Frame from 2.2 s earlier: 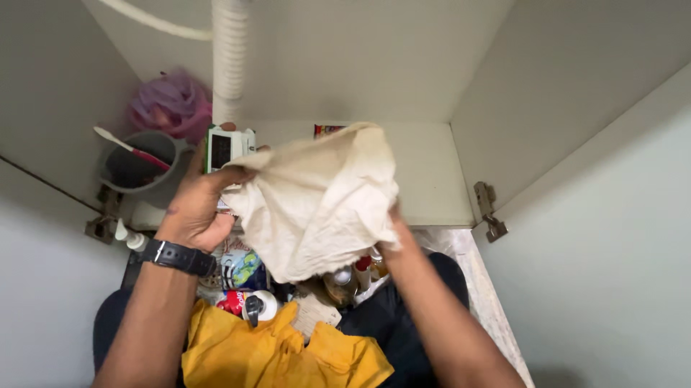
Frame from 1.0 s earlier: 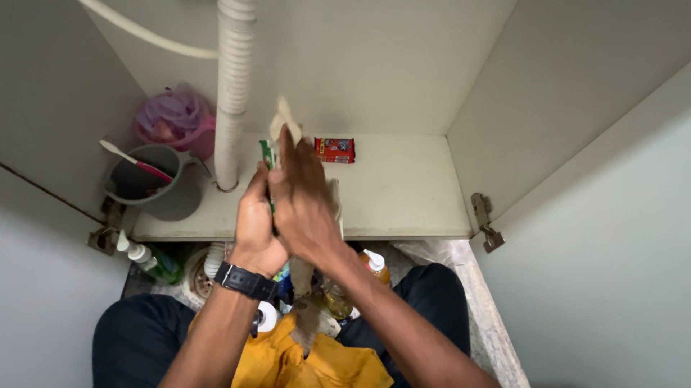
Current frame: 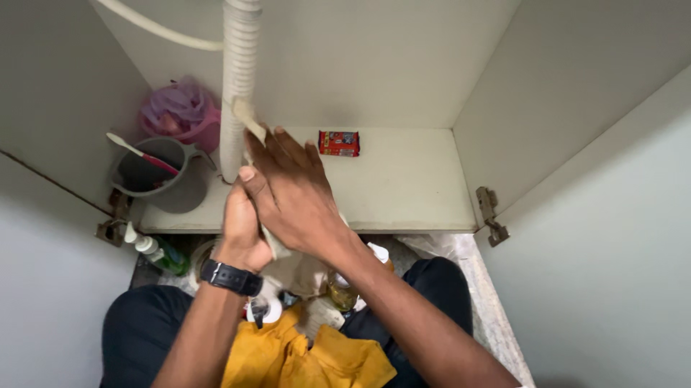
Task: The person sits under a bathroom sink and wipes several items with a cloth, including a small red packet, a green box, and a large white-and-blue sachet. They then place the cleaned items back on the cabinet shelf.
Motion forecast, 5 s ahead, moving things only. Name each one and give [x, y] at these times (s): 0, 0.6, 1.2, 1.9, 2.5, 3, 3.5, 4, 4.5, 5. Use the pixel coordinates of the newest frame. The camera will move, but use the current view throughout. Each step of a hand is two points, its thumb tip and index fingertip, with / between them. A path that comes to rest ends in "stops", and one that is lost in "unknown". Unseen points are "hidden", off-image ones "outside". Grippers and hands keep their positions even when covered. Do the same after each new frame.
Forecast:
off-white cloth: [286, 262] [292, 231] [311, 245] [304, 248] [306, 245] [306, 251] [309, 248] [317, 231] [289, 278] [296, 274]
green and white soap packet: [254, 174] [262, 174] [281, 218] [273, 221] [271, 221] [272, 216] [277, 214] [285, 212] [260, 186] [252, 198]
left hand: [254, 167]/[282, 158] [284, 182]/[272, 137] [297, 205]/[294, 169] [291, 206]/[291, 196] [285, 201]/[296, 201] [287, 202]/[294, 202] [291, 202]/[294, 194] [293, 198]/[295, 186] [254, 179]/[258, 163] [222, 175]/[257, 171]
right hand: [251, 171]/[254, 134] [281, 148]/[283, 164] [305, 188]/[304, 183] [288, 177]/[300, 184] [288, 179]/[298, 159] [302, 189]/[307, 170] [308, 195]/[311, 200] [341, 162]/[336, 179] [273, 195]/[279, 170] [268, 208]/[273, 191]

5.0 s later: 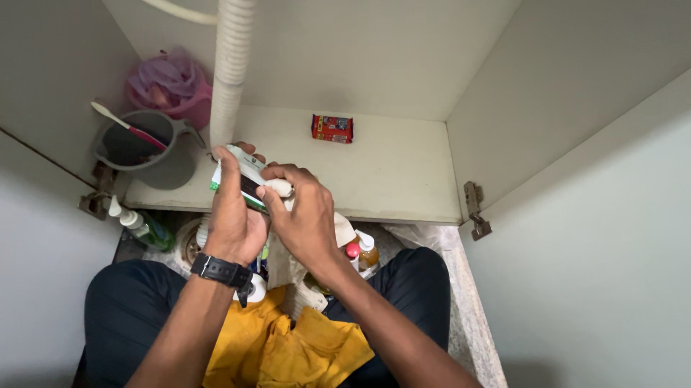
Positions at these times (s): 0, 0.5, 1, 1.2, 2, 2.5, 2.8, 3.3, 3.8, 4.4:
off-white cloth: [289, 259] [292, 254] [319, 237] [313, 228] [324, 198] [319, 206] [317, 226] [313, 221] [310, 223] [308, 239]
green and white soap packet: [246, 180] [263, 182] [263, 140] [277, 152] [283, 136] [285, 163] [282, 174] [273, 163] [267, 159] [269, 177]
left hand: [215, 155]/[251, 152] [215, 150]/[268, 147] [215, 121]/[252, 108] [262, 133]/[261, 119] [277, 143]/[264, 110] [277, 174]/[265, 155] [270, 177]/[236, 146] [245, 159]/[230, 155] [251, 153]/[241, 170] [266, 178]/[263, 174]
right hand: [263, 191]/[268, 174] [270, 177]/[273, 156] [294, 169]/[307, 118] [307, 151]/[309, 127] [323, 139]/[328, 116] [325, 160]/[336, 145] [324, 169]/[329, 164] [318, 152]/[323, 152] [302, 163]/[310, 151] [297, 177]/[313, 170]

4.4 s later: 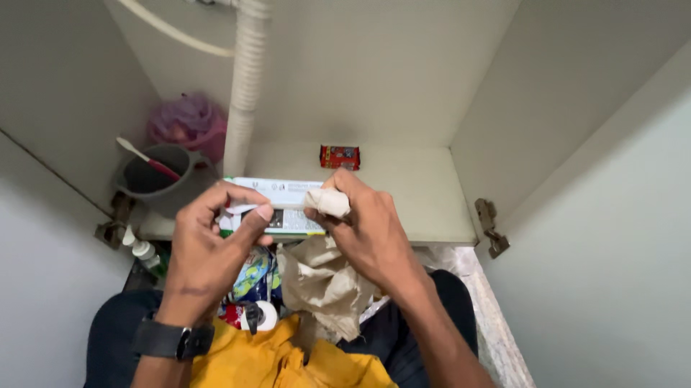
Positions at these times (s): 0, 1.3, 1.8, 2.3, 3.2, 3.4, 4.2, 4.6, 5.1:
off-white cloth: [322, 278] [345, 277] [320, 287] [333, 279] [290, 329] [256, 368] [279, 327] [263, 324] [283, 314]
green and white soap packet: [275, 207] [269, 206] [244, 224] [228, 207] [237, 185] [224, 198] [237, 208] [239, 228] [245, 219]
left hand: [272, 208]/[269, 204] [255, 204]/[248, 209] [222, 194]/[230, 181] [212, 184]/[238, 177] [196, 164]/[233, 173] [180, 158]/[219, 159] [209, 170]/[242, 174] [196, 172]/[231, 176] [198, 170]/[233, 167]
right hand: [307, 206]/[326, 198] [308, 212]/[317, 209] [308, 187]/[318, 177] [252, 239]/[235, 201] [242, 213]/[226, 185] [222, 228]/[195, 190] [247, 194]/[234, 165] [243, 211]/[227, 186] [255, 214]/[243, 190]

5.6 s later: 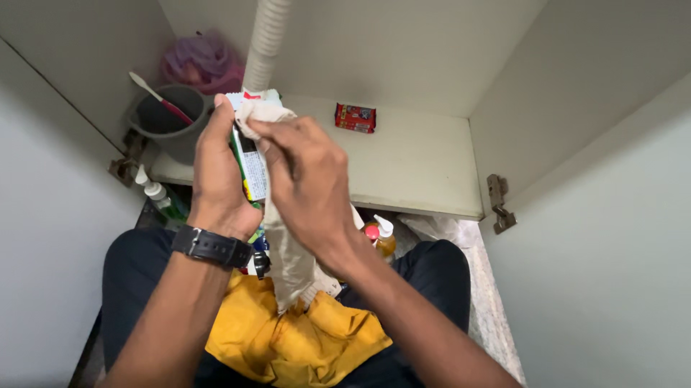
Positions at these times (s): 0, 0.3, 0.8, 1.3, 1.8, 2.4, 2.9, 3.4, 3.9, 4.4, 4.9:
off-white cloth: [287, 248] [290, 243] [277, 245] [272, 248] [257, 232] [267, 223] [271, 212] [280, 203] [288, 237] [236, 148] [328, 204]
green and white soap packet: [249, 154] [260, 155] [248, 145] [245, 140] [244, 138] [248, 152] [254, 136] [246, 158] [260, 143] [235, 132] [237, 139]
left hand: [217, 92]/[259, 95] [232, 102]/[275, 107] [213, 78]/[259, 85] [203, 72]/[256, 81] [214, 79]/[256, 93] [228, 93]/[270, 102] [240, 64]/[276, 78] [220, 96]/[276, 111] [230, 114]/[285, 140] [198, 89]/[253, 114] [217, 104]/[241, 105]
right hand: [266, 143]/[254, 116] [278, 119]/[271, 92] [261, 113]/[254, 86] [263, 142]/[254, 113] [258, 155]/[253, 135] [267, 135]/[271, 125] [273, 121]/[279, 119] [269, 143]/[273, 129] [264, 154]/[263, 138] [246, 187]/[247, 174] [322, 113]/[320, 132]

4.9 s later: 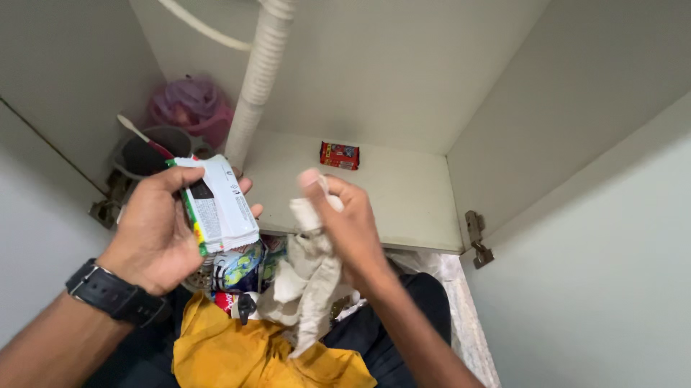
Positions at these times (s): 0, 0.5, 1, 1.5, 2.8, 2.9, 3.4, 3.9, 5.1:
off-white cloth: [308, 269] [285, 296] [287, 308] [296, 283] [314, 284] [315, 284] [317, 276] [330, 236] [343, 209]
green and white soap packet: [216, 205] [203, 188] [210, 196] [232, 198] [276, 214] [278, 215] [292, 198] [318, 155] [312, 168]
left hand: [196, 173]/[222, 170] [223, 207]/[188, 124] [232, 194]/[204, 141] [222, 179]/[205, 155] [246, 204]/[246, 197] [249, 202]/[248, 195] [274, 188]/[271, 179] [307, 149]/[305, 143] [302, 163]/[300, 157]
right hand: [301, 180]/[300, 194] [239, 227]/[260, 208] [261, 227]/[267, 217] [279, 208]/[285, 184] [309, 196]/[303, 191] [311, 196]/[305, 191] [321, 197]/[323, 183] [338, 142]/[337, 145] [347, 155]/[340, 128]

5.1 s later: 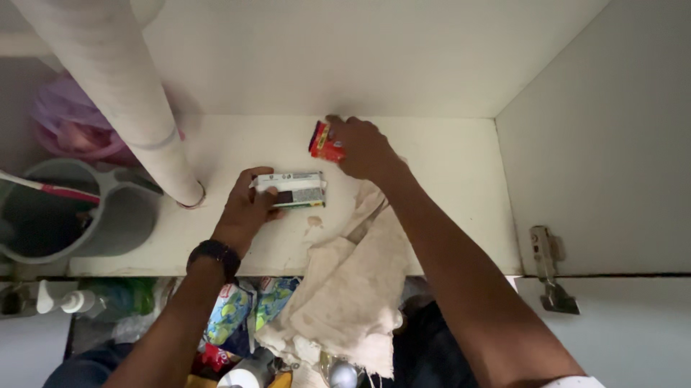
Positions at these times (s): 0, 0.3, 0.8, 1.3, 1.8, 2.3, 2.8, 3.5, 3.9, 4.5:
green and white soap packet: [292, 190] [276, 193] [274, 195] [274, 195] [292, 206] [297, 206] [303, 206] [290, 147] [286, 135] [293, 146]
small red packet: [327, 142] [295, 173] [293, 185] [295, 188] [298, 187] [304, 184] [305, 187] [305, 132] [301, 123] [307, 131]
left hand: [275, 188]/[272, 173] [290, 211]/[271, 165] [301, 209]/[272, 159] [301, 213]/[279, 165] [305, 211]/[290, 174] [303, 206]/[294, 176] [298, 211]/[294, 164] [317, 220]/[276, 164] [314, 217]/[284, 166] [312, 219]/[287, 172]
right hand: [343, 159]/[327, 117] [310, 190]/[290, 135] [309, 196]/[299, 171] [315, 201]/[299, 171] [317, 205]/[307, 176] [330, 207]/[319, 176] [326, 200]/[312, 174] [326, 155]/[317, 124] [323, 148]/[312, 114] [328, 151]/[322, 129]

